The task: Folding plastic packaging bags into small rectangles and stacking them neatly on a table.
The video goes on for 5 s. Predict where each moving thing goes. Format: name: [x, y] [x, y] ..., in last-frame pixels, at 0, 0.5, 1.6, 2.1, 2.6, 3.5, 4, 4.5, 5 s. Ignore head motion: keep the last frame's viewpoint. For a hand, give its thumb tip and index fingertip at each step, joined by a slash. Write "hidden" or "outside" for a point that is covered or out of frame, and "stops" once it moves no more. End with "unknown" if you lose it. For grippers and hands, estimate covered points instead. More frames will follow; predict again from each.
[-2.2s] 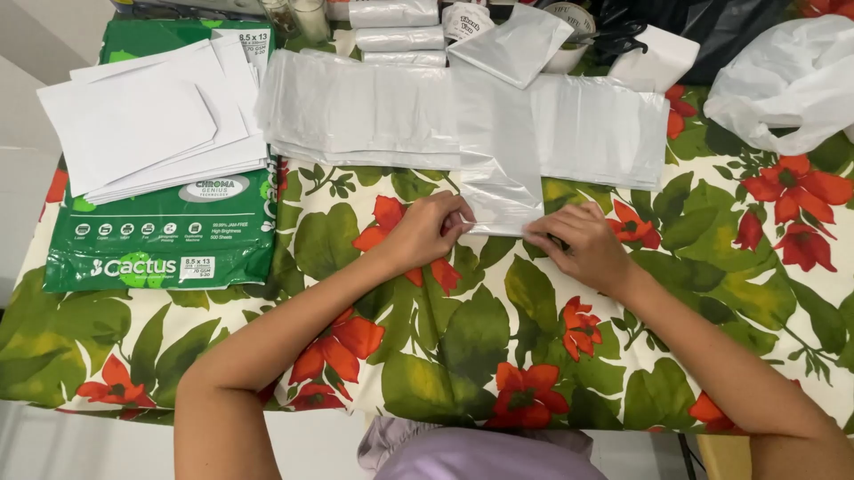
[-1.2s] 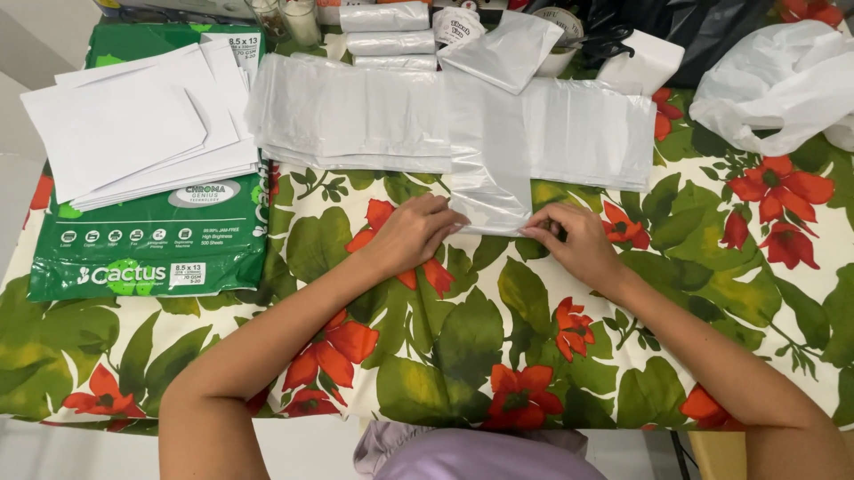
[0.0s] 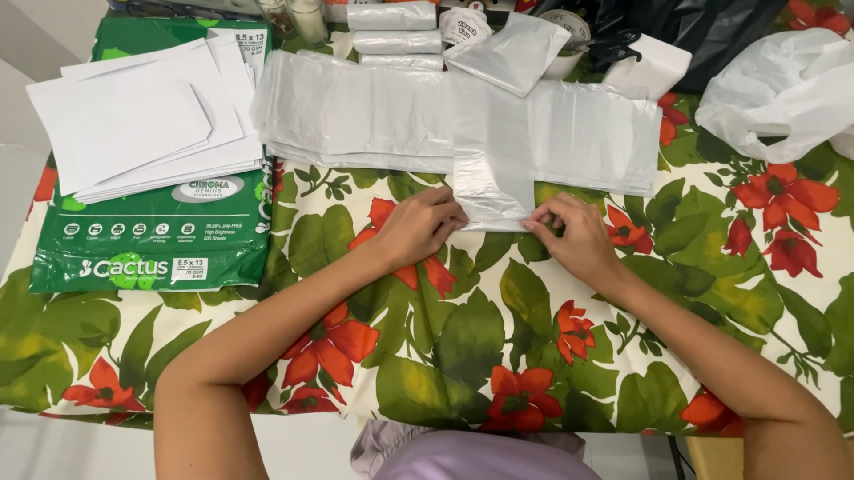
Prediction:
left hand: [460, 223]/[457, 223] [457, 231]/[464, 229] [465, 234]/[466, 230] [465, 233]/[464, 228] [457, 223]/[468, 217] [468, 235]/[472, 232] [462, 228]/[468, 227] [471, 231]/[473, 222] [465, 225]/[465, 225]

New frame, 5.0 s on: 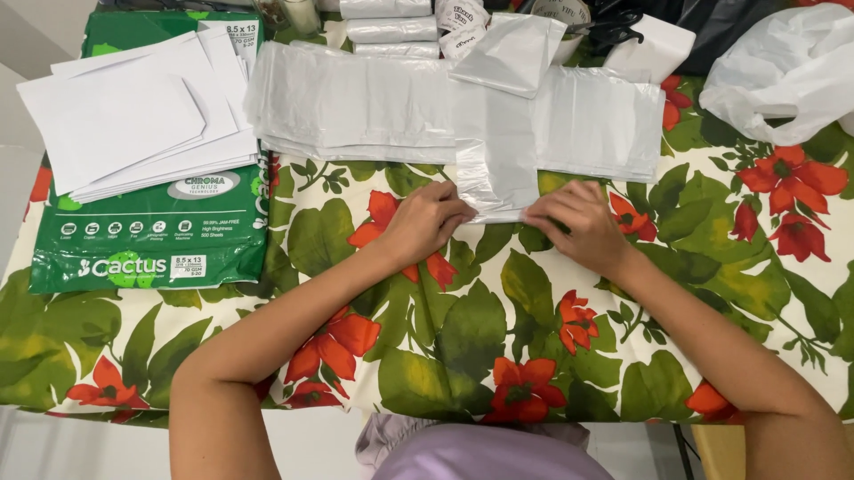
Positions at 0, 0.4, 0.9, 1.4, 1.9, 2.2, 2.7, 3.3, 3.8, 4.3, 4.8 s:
right hand: [526, 217]/[528, 214] [531, 219]/[530, 216] [527, 211]/[531, 206] [531, 217]/[534, 212] [531, 209]/[535, 204] stops

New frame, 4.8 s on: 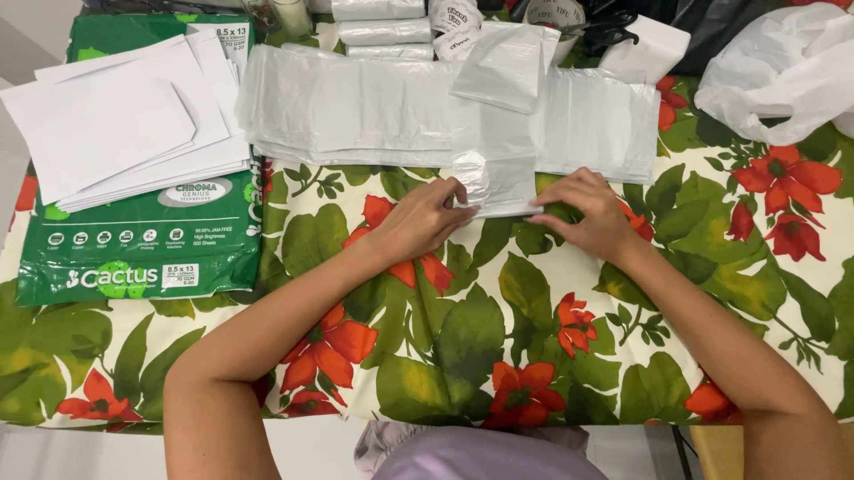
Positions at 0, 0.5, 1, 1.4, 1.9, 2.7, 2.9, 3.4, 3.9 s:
left hand: [466, 218]/[472, 213] [462, 209]/[470, 201] [459, 207]/[476, 203] [459, 213]/[470, 209] [464, 210]/[470, 207] [466, 209]/[464, 204] [467, 205]/[464, 205] [459, 200]/[462, 196] [456, 208]/[472, 207]
right hand: [532, 217]/[534, 205] [531, 212]/[532, 203] [528, 205]/[532, 199] [529, 200]/[537, 196] [531, 207]/[530, 200] [529, 201]/[537, 191] [526, 214]/[531, 199] [528, 204]/[530, 201] [528, 205]/[534, 200]

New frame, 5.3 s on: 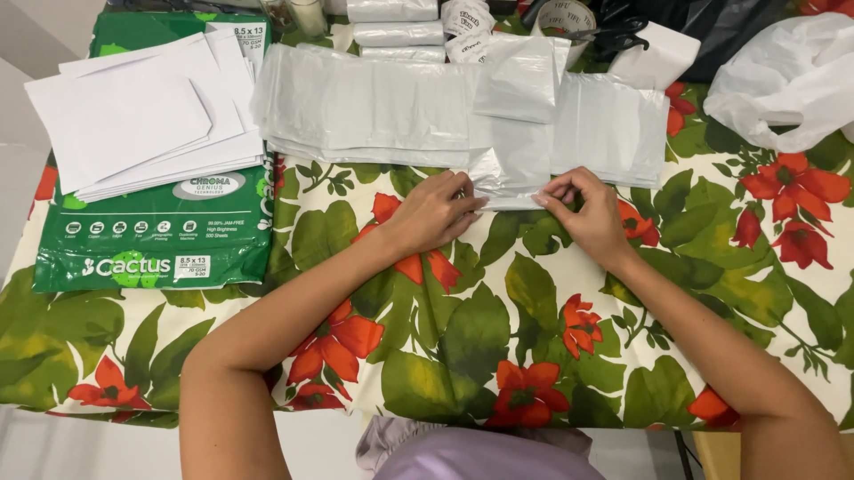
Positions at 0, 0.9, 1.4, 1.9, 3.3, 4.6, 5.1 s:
left hand: [478, 213]/[477, 207] [460, 209]/[479, 202] [462, 209]/[479, 203] [462, 209]/[480, 203] [468, 212]/[478, 208] [477, 209]/[484, 206] [469, 219]/[483, 216]
right hand: [538, 201]/[545, 193] [562, 193]/[555, 177] [575, 207]/[562, 181] [554, 215]/[548, 198] [546, 214]/[545, 201] [544, 212]/[546, 208] [548, 212]/[548, 198]

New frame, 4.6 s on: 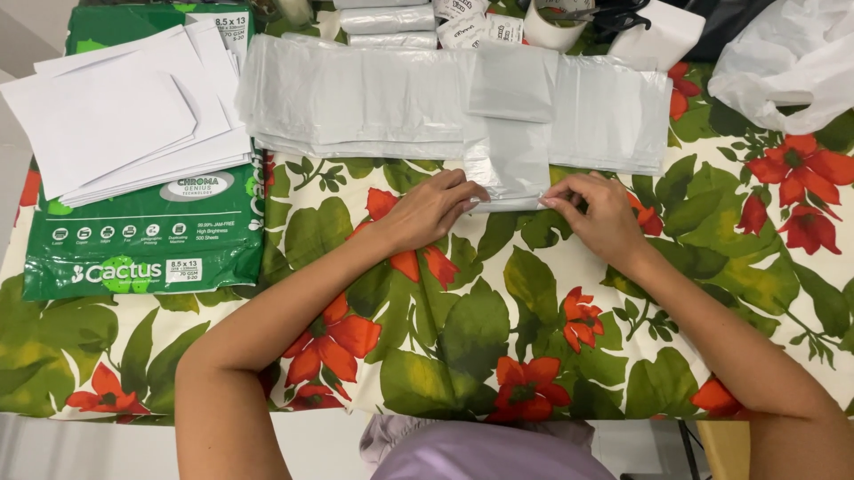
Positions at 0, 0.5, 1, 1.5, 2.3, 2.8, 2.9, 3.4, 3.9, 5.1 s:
right hand: [543, 204]/[545, 200] [547, 203]/[547, 189] [540, 204]/[540, 200] [542, 201]/[541, 199] [539, 210]/[542, 197] [543, 192]/[546, 184] [542, 191]/[546, 185] [537, 196]/[540, 187] [543, 198]/[543, 191] [562, 206]/[558, 179]

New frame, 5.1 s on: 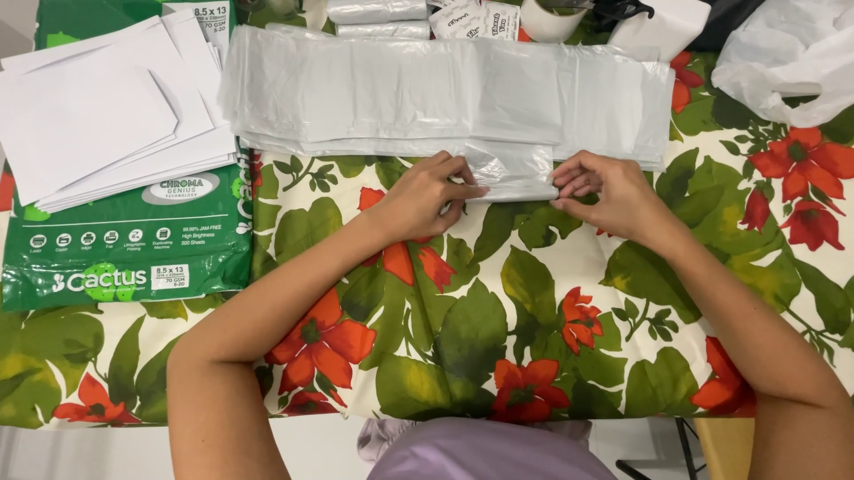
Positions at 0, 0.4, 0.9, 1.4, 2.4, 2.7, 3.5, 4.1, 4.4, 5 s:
long translucent plastic bag: [514, 123] [516, 124] [517, 122] [518, 122] [520, 121] [520, 123] [522, 130] [523, 137] stops
left hand: [458, 202]/[478, 197] [459, 205]/[479, 196] [470, 199]/[479, 194] [473, 197]/[476, 195] [476, 192]/[482, 191] [476, 191]/[484, 188] [477, 196]/[485, 195] [478, 209]/[489, 197] [476, 198]/[489, 197] [478, 196]/[488, 193]
right hand: [560, 206]/[556, 177] [553, 207]/[548, 195] [549, 207]/[547, 194] [546, 196]/[548, 194] [539, 202]/[540, 188] [543, 194]/[540, 187] [540, 195]/[544, 186] [542, 194]/[546, 189] [537, 199]/[542, 189] [537, 192]/[540, 189]

